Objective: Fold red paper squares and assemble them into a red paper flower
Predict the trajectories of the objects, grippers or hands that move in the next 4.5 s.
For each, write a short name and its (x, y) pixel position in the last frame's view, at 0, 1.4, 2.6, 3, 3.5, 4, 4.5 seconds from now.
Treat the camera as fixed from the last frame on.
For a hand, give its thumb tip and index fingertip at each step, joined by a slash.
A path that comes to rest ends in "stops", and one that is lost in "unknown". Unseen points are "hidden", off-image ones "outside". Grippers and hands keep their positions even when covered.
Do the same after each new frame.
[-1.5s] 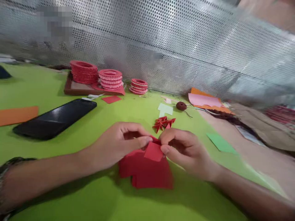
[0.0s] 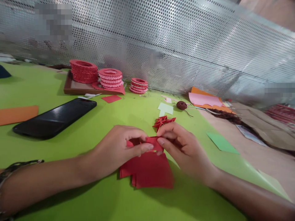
small folded red paper petal: (153, 144) (156, 141) (158, 142) (156, 140) (149, 139) (149, 140) (153, 129)
left hand: (151, 145)/(144, 155) (152, 143)/(145, 157) (159, 151)/(163, 144) (155, 144)/(155, 138) (153, 145)/(156, 136) (153, 147)/(155, 130) (152, 137)/(149, 123)
right hand: (158, 140)/(159, 142) (160, 135)/(162, 145) (149, 163)/(158, 127) (167, 146)/(157, 147) (159, 141)/(159, 144) (156, 138)/(159, 136) (154, 142)/(157, 146)

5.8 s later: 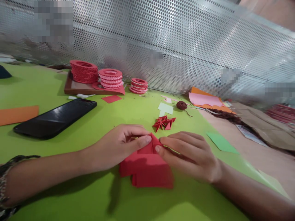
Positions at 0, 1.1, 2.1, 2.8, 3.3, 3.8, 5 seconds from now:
small folded red paper petal: (151, 145) (151, 149) (149, 149) (155, 146) (147, 140) (147, 142) (149, 134)
left hand: (153, 137)/(149, 153) (153, 142)/(145, 156) (151, 141)/(145, 157) (148, 145)/(147, 145) (152, 143)/(139, 153) unknown
right hand: (159, 147)/(161, 157) (150, 150)/(159, 153) (151, 146)/(164, 167) (157, 134)/(158, 151) (160, 141)/(158, 142) (157, 144)/(159, 144) (162, 142)/(162, 147)

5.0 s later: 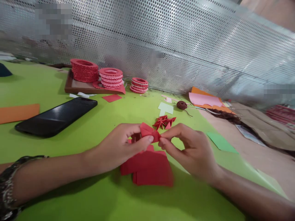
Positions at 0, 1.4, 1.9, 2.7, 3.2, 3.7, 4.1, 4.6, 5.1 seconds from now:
small folded red paper petal: (149, 133) (148, 153) (154, 141) (151, 145) (154, 148) (154, 147) (153, 138) (151, 135) (151, 126)
left hand: (151, 137)/(149, 150) (159, 162)/(152, 171) (154, 139)/(151, 147) (155, 143)/(143, 153) (158, 145)/(146, 157) (158, 144)/(151, 156) (153, 143)/(152, 161) (152, 143)/(148, 153) (151, 132)/(149, 146)
right hand: (162, 141)/(163, 146) (156, 165)/(152, 160) (159, 155)/(160, 145) (158, 156)/(156, 154) (162, 159)/(158, 162) (165, 158)/(159, 159) (162, 141)/(163, 142) (161, 138)/(161, 133) (156, 128)/(160, 136)

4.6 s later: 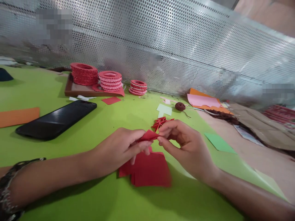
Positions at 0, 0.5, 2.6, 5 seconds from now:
small folded red paper petal: (149, 136) (149, 127) (157, 125) (159, 126)
left hand: (150, 144)/(146, 154) (149, 133)/(147, 147) (44, 117)/(55, 104) unknown
right hand: (158, 139)/(158, 134) (153, 129)/(157, 137) (157, 124)/(158, 132) (160, 123)/(160, 127)

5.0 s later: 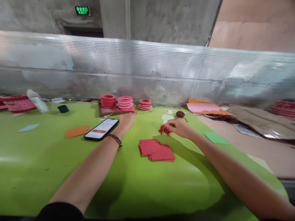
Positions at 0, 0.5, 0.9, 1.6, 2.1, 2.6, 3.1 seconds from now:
red paper square: hidden (160, 113) (164, 133) (163, 124) (165, 123) (168, 123) (165, 123)
stack of red paper squares: (156, 150) (156, 150) (156, 150) (156, 150) (156, 150) (156, 150) (163, 150)
right hand: (164, 126)/(164, 129) (164, 123)/(163, 108) (170, 128)/(165, 129) (166, 122)/(168, 123) (166, 120)/(166, 122) (166, 118)/(171, 124) (168, 120)/(172, 127)

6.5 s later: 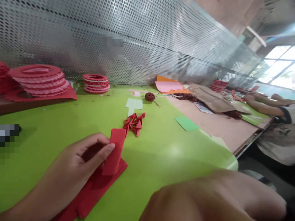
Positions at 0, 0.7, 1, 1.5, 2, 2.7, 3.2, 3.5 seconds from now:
red paper square: (115, 151) (115, 151) (116, 150) (118, 151) (119, 153) (119, 150) (122, 139) (120, 136)
left hand: (112, 145)/(109, 154) (114, 145)/(111, 155) (115, 143)/(114, 153) (117, 145)/(117, 153) (118, 146)/(119, 155) (117, 144)/(114, 153) (119, 145)/(114, 158) (118, 142)/(112, 155)

